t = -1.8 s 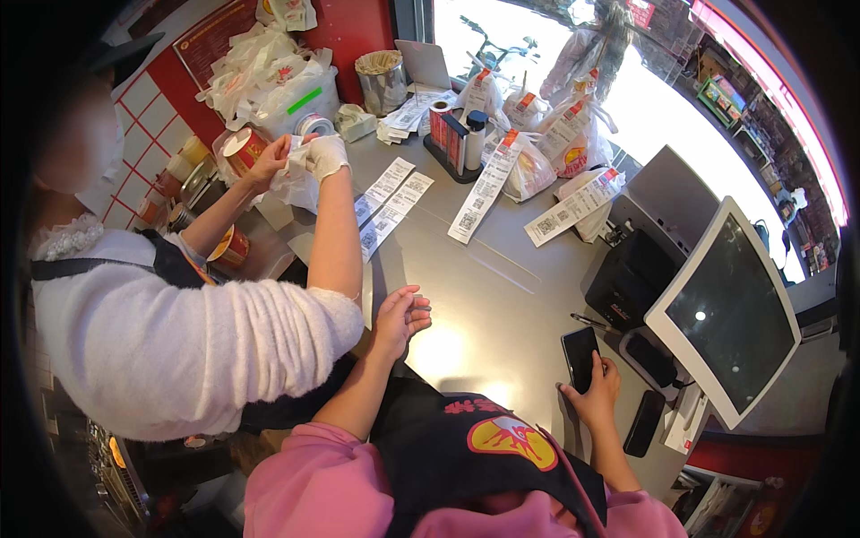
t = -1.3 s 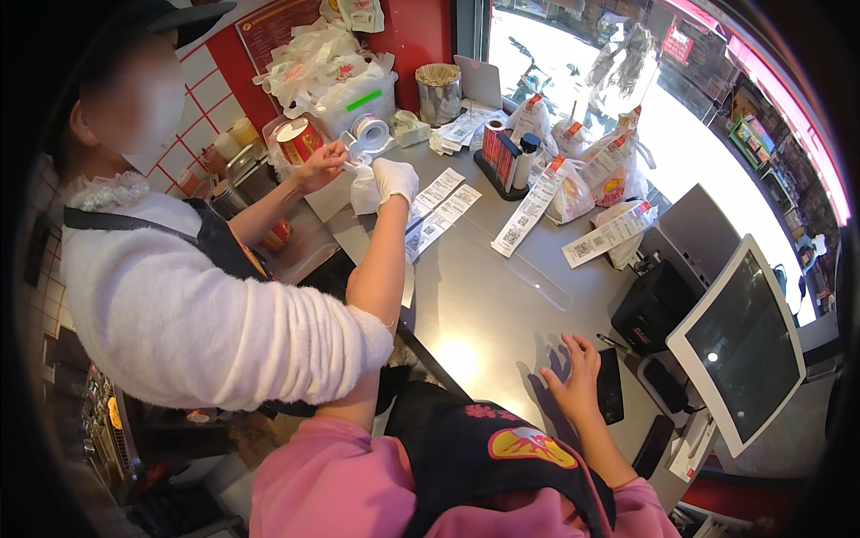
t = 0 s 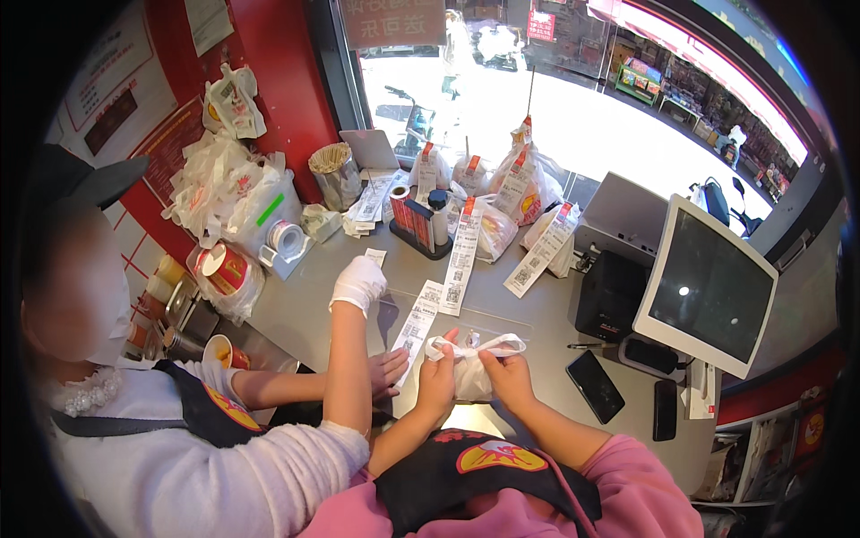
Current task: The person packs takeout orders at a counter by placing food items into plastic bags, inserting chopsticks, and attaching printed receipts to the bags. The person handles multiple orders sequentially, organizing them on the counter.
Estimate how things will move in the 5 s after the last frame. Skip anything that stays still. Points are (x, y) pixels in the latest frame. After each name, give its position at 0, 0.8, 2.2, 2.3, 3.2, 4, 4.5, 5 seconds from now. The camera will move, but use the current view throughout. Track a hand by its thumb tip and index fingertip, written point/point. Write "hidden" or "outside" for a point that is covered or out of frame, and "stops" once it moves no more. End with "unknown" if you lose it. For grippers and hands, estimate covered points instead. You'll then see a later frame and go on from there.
white plastic takeout bag with food: (472, 371) (539, 369) (499, 386) (501, 388) (503, 397) (503, 388) (522, 379) (506, 383)
left hand: (448, 346)/(455, 331) (475, 328)/(488, 337) (499, 413)/(476, 359) (498, 410)/(485, 363) (497, 411)/(500, 388) (476, 381)/(471, 347) (479, 368)/(508, 369) (496, 372)/(509, 367)
right hand: (481, 353)/(477, 355) (565, 365)/(567, 380) (497, 406)/(507, 372) (498, 406)/(511, 370) (501, 414)/(524, 372) (528, 388)/(523, 385) (546, 403)/(539, 399) (532, 373)/(522, 369)

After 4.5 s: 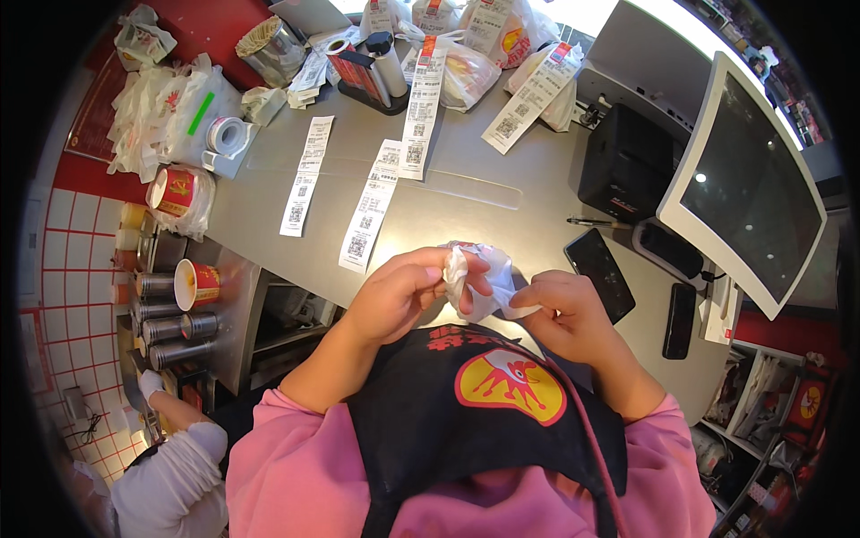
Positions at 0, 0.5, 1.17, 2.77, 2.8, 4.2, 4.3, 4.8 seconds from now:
white plastic takeout bag with food: (484, 282) (472, 277) (486, 263) (475, 231) stops
long printed receipt: (371, 206) (371, 206) (371, 206) (371, 206) (371, 206) (375, 215) (372, 212) (308, 110)
red sealing sticker strip: hidden hidden hidden hidden hidden (502, 133) (523, 151) (492, 181)
left hand: (427, 259)/(472, 260) (464, 256)/(481, 251) (480, 276)/(488, 263) (372, 66)/(381, 57) (372, 67)/(381, 59) (403, 169)/(402, 156) (400, 167)/(399, 155) (341, 99)/(324, 69)
right hand: (529, 308)/(519, 303) (514, 260)/(498, 254) (496, 245)/(496, 201) (406, 54)/(400, 43) (401, 53)/(394, 43) (510, 138)/(522, 135) (531, 157)/(544, 155) (496, 192)/(512, 170)

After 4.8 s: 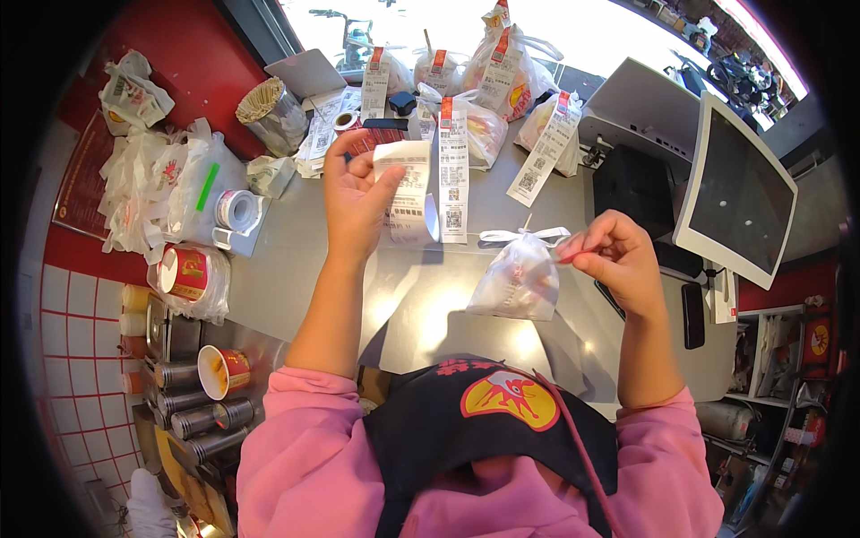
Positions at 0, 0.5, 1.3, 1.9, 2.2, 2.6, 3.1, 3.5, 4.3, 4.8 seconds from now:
white plastic takeout bag with food: (517, 278) (517, 278) (517, 278) (517, 278) (517, 278) (517, 278) (517, 278) (512, 279) (540, 295) (535, 305)
long printed receipt: (406, 192) (592, 329) (639, 356) (630, 394) (631, 396) (588, 357) (511, 342) (514, 319) (527, 314) (533, 316)
red sealing sticker strip: (570, 247) (559, 173) (589, 194) (577, 206) (574, 208) (580, 187) (533, 264) (567, 287) (552, 283) (555, 272)
left hand: (398, 173)/(373, 140) (517, 236)/(500, 152) (565, 249)/(518, 152) (558, 255)/(513, 164) (553, 287)/(517, 192) (517, 347)/(538, 315) (469, 318)/(464, 292) (529, 238)/(499, 243) (543, 287)/(539, 277) (547, 293)/(538, 282)
right hand: (576, 257)/(584, 236) (551, 189)/(566, 127) (594, 204)/(616, 155) (594, 204)/(601, 167) (598, 195)/(599, 154) (594, 173)/(597, 141) (550, 255)/(548, 245) (578, 305)/(580, 294) (562, 268)/(562, 263) (560, 263)/(556, 261)

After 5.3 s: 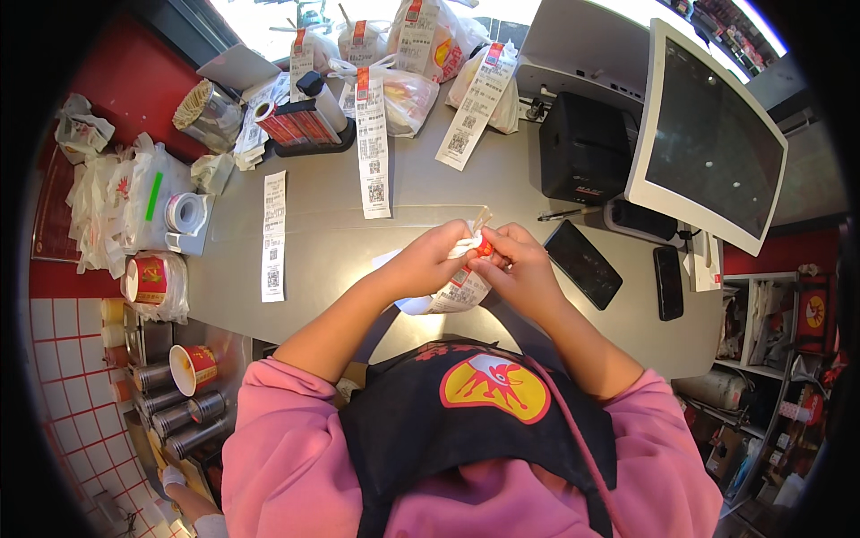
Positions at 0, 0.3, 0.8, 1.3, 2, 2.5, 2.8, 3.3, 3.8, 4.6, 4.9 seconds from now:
white plastic takeout bag with food: (454, 280) (451, 282) (494, 275) (524, 344) (492, 325) (461, 221) (473, 132) (476, 119) (482, 103) (473, 117) (476, 117)
long printed receipt: (454, 291) (456, 280) (474, 240) (499, 246) (504, 241) (476, 235) (482, 167) (463, 161) (437, 162) (438, 155) (434, 152)
red sealing sticker strip: (485, 247) (478, 236) (475, 190) (476, 157) (465, 131) (481, 186) (489, 103) (477, 89) stops
left hand: (474, 257)/(466, 247) (463, 249)/(466, 228) (443, 285)/(458, 185) (484, 309)/(483, 209) (485, 348)/(489, 219) (444, 256)/(448, 233) (454, 163)/(457, 158) (430, 176)/(425, 168) (416, 197)/(403, 178) (382, 219)/(373, 197) (302, 267)/(290, 254)
right hand: (476, 258)/(478, 235) (477, 242)/(478, 230) (482, 186)/(487, 178) (460, 150)/(484, 150) (451, 137)/(468, 142) (479, 179)/(480, 182) (485, 94)/(491, 97) (481, 189)/(485, 174) (456, 144)/(463, 113) (469, 146)/(472, 106) (464, 259)/(459, 243)

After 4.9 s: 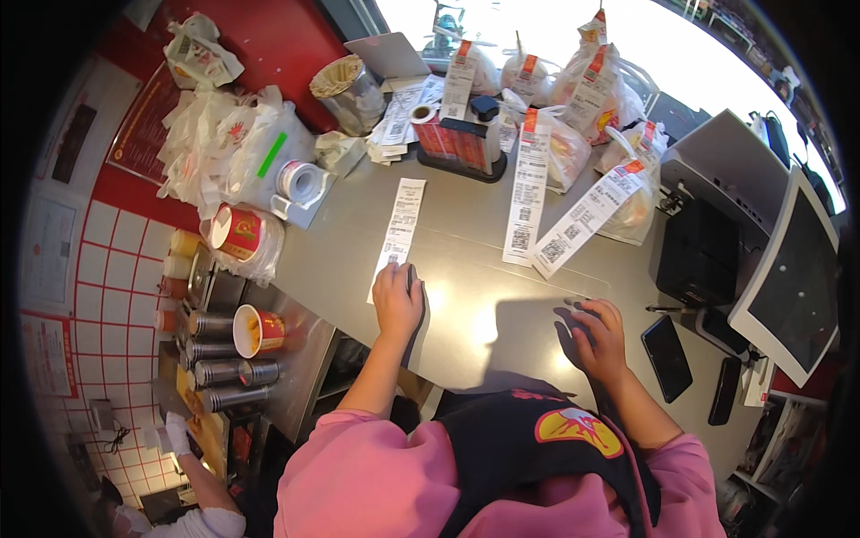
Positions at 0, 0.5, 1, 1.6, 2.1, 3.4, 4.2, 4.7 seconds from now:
white plastic bag with red logo: hidden hidden (237, 139) (245, 126) (286, 127) (435, 441) (429, 484) (451, 481)
left hand: (416, 280)/(407, 264) (405, 293)/(399, 275) (240, 154)/(231, 145) (230, 118)/(225, 119) (220, 122)/(231, 113) (399, 446)/(398, 414) (382, 465)/(424, 451) (375, 479)/(403, 474)
right hand: (578, 327)/(580, 313) (551, 314)/(553, 298) (562, 316)/(564, 305) (562, 320)/(561, 313) (477, 294)/(472, 281) (437, 408)/(441, 394) (473, 419)/(475, 404) (545, 421)/(488, 442)

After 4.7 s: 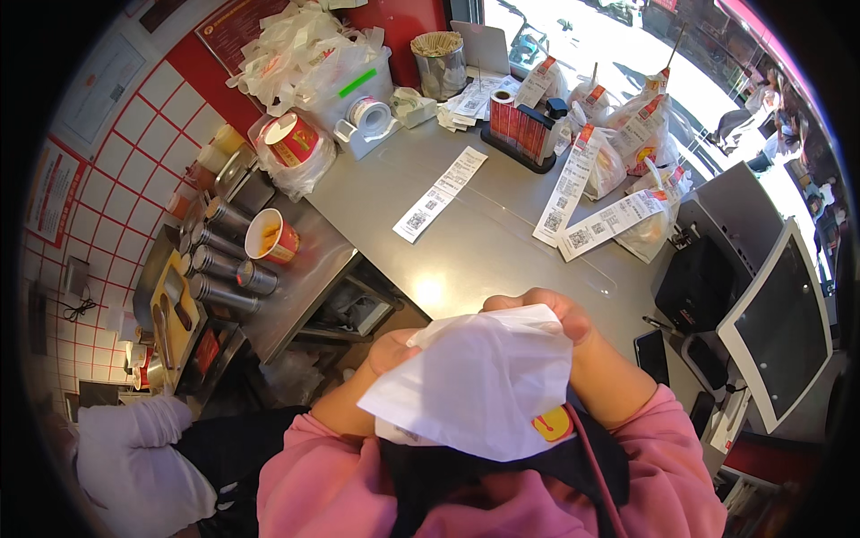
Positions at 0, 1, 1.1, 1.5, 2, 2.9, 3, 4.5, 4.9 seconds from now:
white plastic bag with red logo: (470, 381) (471, 287) (471, 286) (474, 282) (480, 292) (452, 297) (435, 307) (440, 308) (355, 198)
paper pouch of fried food: hidden hidden hidden (97, 403) (97, 403) (97, 403) (97, 403) (435, 289) (361, 239)
left hand: (385, 368)/(413, 373) (430, 307)/(447, 263) (431, 305)/(449, 263) (447, 313)/(457, 272) (437, 286)/(430, 274) (407, 275)/(409, 283) (394, 281)/(398, 291) (366, 301)/(363, 284) (338, 196)/(327, 195)
right hand: (578, 325)/(519, 342) (503, 310)/(502, 271) (501, 306)/(498, 269) (500, 260)/(498, 248) (484, 315)/(469, 291) (464, 311)/(454, 297) (467, 299)/(460, 285) (510, 273)/(511, 286) (374, 177)/(382, 186)

